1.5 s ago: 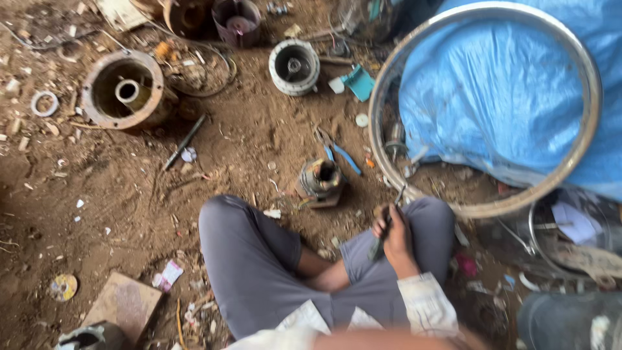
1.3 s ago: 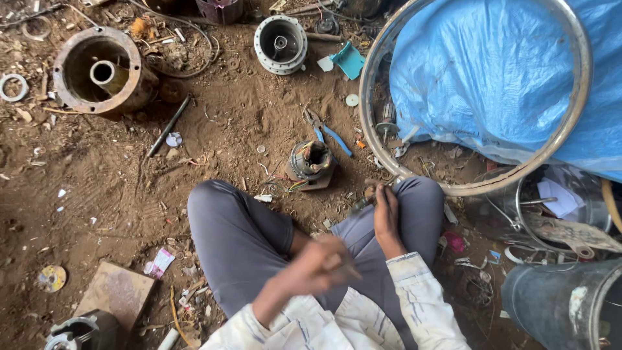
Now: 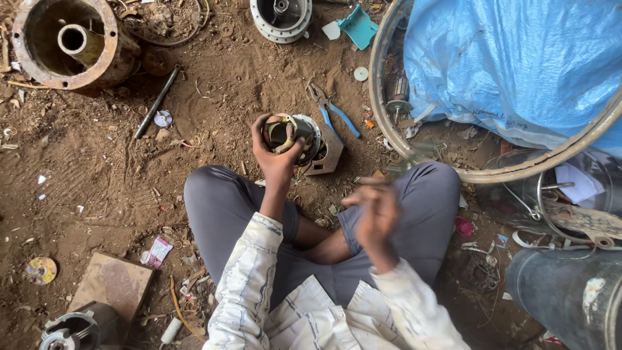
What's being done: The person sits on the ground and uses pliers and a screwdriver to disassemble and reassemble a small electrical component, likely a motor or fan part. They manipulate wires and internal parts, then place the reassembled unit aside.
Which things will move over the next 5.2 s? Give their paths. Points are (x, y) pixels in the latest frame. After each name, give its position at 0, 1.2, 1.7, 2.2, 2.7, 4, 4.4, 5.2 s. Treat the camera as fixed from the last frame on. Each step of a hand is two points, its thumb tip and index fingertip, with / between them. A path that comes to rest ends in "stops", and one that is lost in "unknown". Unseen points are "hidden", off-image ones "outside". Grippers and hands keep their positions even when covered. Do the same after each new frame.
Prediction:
green-handled screwdriver: (394, 173) (401, 182) (374, 202) (344, 167) (358, 141) stops
motor stator with coils and yellow tape: (288, 136) (288, 135) (290, 135) (283, 138) (260, 166) (284, 168) (296, 172) (276, 171)
silver motor end bracket: (309, 144) (314, 142) (321, 151) (314, 145) (303, 164) (324, 183) (321, 184) (312, 193)
left hand: (301, 139)/(271, 114) (290, 154)/(281, 103) (286, 154)/(285, 100) (272, 152)/(276, 99) (237, 158)/(260, 136) (267, 165)/(283, 143) (282, 168)/(298, 148) (252, 163)/(277, 143)
right hand: (365, 192)/(359, 189) (379, 211)/(367, 213) (352, 205)/(343, 211) (350, 194)/(341, 206) (359, 153)/(368, 151) (344, 155)/(318, 160) (343, 156)/(331, 162) (335, 168)/(320, 171)

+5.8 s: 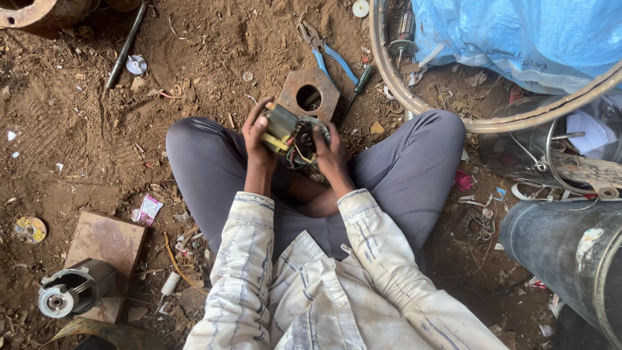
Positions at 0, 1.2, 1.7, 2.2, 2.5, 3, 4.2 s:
blue-handled pliers: (322, 48) (322, 48) (322, 48) (322, 48) (322, 48) (311, 40) (351, 102)
motor stator with coils and yellow tape: (278, 127) (285, 128) (263, 107) (269, 84) (271, 85) (263, 85) (276, 62)
silver motor end bracket: (310, 138) (314, 123) (302, 129) (291, 82) (293, 82) (289, 90) (306, 73)
left hand: (263, 122)/(271, 97) (272, 128)/(275, 105) (242, 104)/(252, 77) (286, 92)/(274, 62) (287, 96)/(275, 63) (272, 77)/(254, 60) (273, 58)/(252, 26)
right hand: (316, 127)/(314, 127) (311, 109)/(322, 115) (312, 106)/(317, 114) (302, 76)/(312, 79) (314, 65)/(321, 68) (314, 67)/(333, 42) (343, 136)/(332, 130)

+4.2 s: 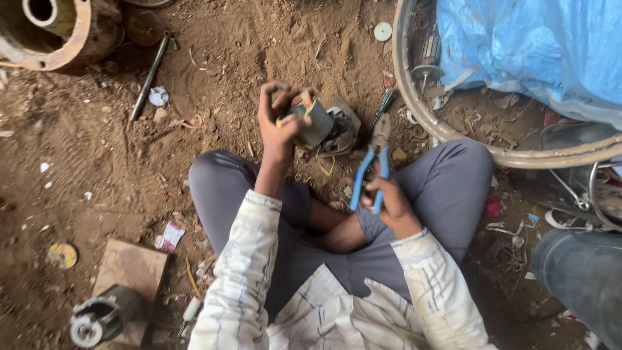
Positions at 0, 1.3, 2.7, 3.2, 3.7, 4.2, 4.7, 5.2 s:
blue-handled pliers: (378, 151) (342, 192) (357, 146) (353, 139) (347, 146) (353, 153) (347, 150) (345, 149)
motor stator with coils and yellow tape: (307, 122) (321, 157) (328, 129) (315, 115) (324, 95) (337, 97) (332, 100) (330, 99)
silver motor end bracket: (336, 131) (351, 167) (351, 137) (338, 137) (332, 130) (330, 135) (336, 134) (333, 130)
left hand: (305, 119)/(284, 87) (327, 167)/(311, 110) (337, 131)/(328, 106) (324, 110)/(298, 100) (310, 109)/(312, 105) (316, 103)/(321, 112) (308, 99)/(323, 111) (298, 111)/(312, 100)
right hand: (369, 184)/(357, 176) (356, 230)/(329, 217) (356, 160)/(367, 153) (354, 158)/(368, 145) (346, 167)/(344, 160) (362, 172)/(338, 172) (338, 169)/(331, 173) (351, 152)/(338, 172)

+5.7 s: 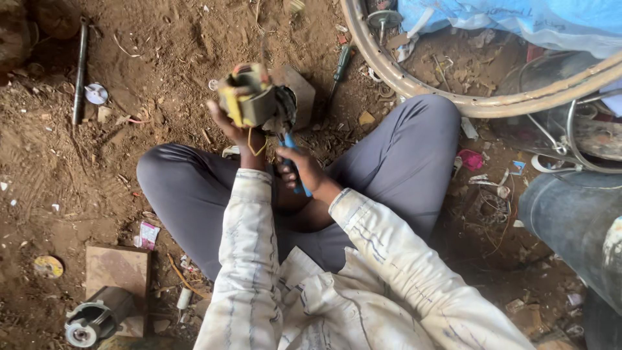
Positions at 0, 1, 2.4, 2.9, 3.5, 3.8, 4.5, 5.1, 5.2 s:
blue-handled pliers: (286, 138) (296, 128) (310, 139) (322, 128) (290, 179) (290, 189) (343, 144) (326, 81) (326, 81)
motor stator with coils and yellow tape: (248, 96) (278, 76) (314, 74) (309, 81) (244, 156) (252, 152) (231, 149) (234, 152) (239, 152)
silver motor end bracket: (280, 109) (276, 112) (313, 113) (316, 103) (292, 142) (293, 140) (277, 135) (280, 143) (286, 144)
left hand: (214, 105)/(240, 77) (243, 102)/(261, 103) (323, 80)/(283, 38) (316, 86)/(299, 60) (232, 142)/(219, 120) (241, 138)/(227, 119) (205, 144)/(229, 117) (207, 146)/(234, 119) (213, 146)/(238, 120)
right hand: (282, 149)/(287, 160) (299, 131)/(293, 155) (311, 139)/(306, 156) (321, 151)/(310, 155) (301, 204)/(283, 195) (322, 222)/(275, 210) (326, 166)/(329, 162) (321, 123)/(307, 116) (317, 133)/(299, 132)

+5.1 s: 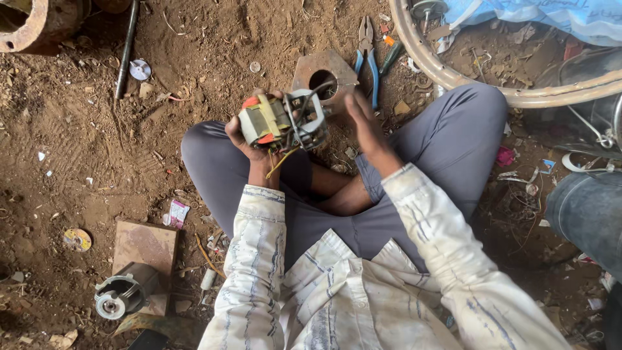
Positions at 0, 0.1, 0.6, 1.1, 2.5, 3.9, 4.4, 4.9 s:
green-handled screwdriver: (384, 70) (384, 70) (384, 70) (384, 70) (384, 70) (384, 70) (367, 80) (398, 108)
motor stator with coils and yellow tape: (264, 121) (270, 121) (271, 106) (283, 101) (326, 154) stops
silver motor end bracket: (306, 119) (311, 120) (331, 83) (330, 94) (328, 110) (333, 109) (328, 110) (324, 119)
left hand: (233, 115)/(262, 90) (239, 115)/(265, 91) (268, 97)/(253, 91) (292, 91)/(269, 78) (311, 125)/(291, 114) (310, 107)/(317, 110) (302, 104)/(312, 110) (302, 110)/(309, 112)
right hand: (349, 101)/(333, 94) (343, 111)/(323, 110) (319, 107)/(350, 80) (319, 116)/(344, 91) (322, 129)/(338, 104) (327, 128)/(345, 104) (378, 87)/(366, 70) (405, 113)/(413, 105)

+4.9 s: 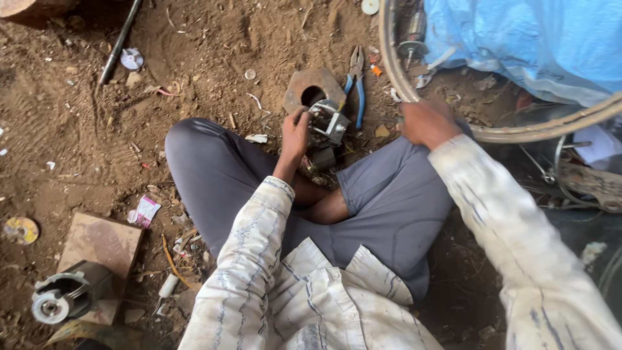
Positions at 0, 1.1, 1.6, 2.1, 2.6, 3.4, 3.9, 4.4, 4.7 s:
green-handled screwdriver: (398, 120) (368, 155) (382, 146) (361, 127) (372, 149) (344, 115) (342, 111) (339, 102) (336, 100)
silver motor end bracket: (328, 122) (329, 130) (331, 125) (340, 124) (330, 115) (323, 118) stops
left hand: (308, 112)/(314, 114) (319, 108)/(336, 108) (328, 115)/(332, 104) (349, 146)/(338, 108) (342, 124)/(328, 96) (336, 131)/(302, 112) stops
right hand: (404, 126)/(411, 119) (367, 161)/(378, 152) (382, 150)/(387, 150) (343, 138)/(357, 140) (368, 152)/(374, 148) (344, 120)/(357, 116) (342, 110)/(361, 115) (340, 98)/(361, 95) (338, 93)/(357, 90)

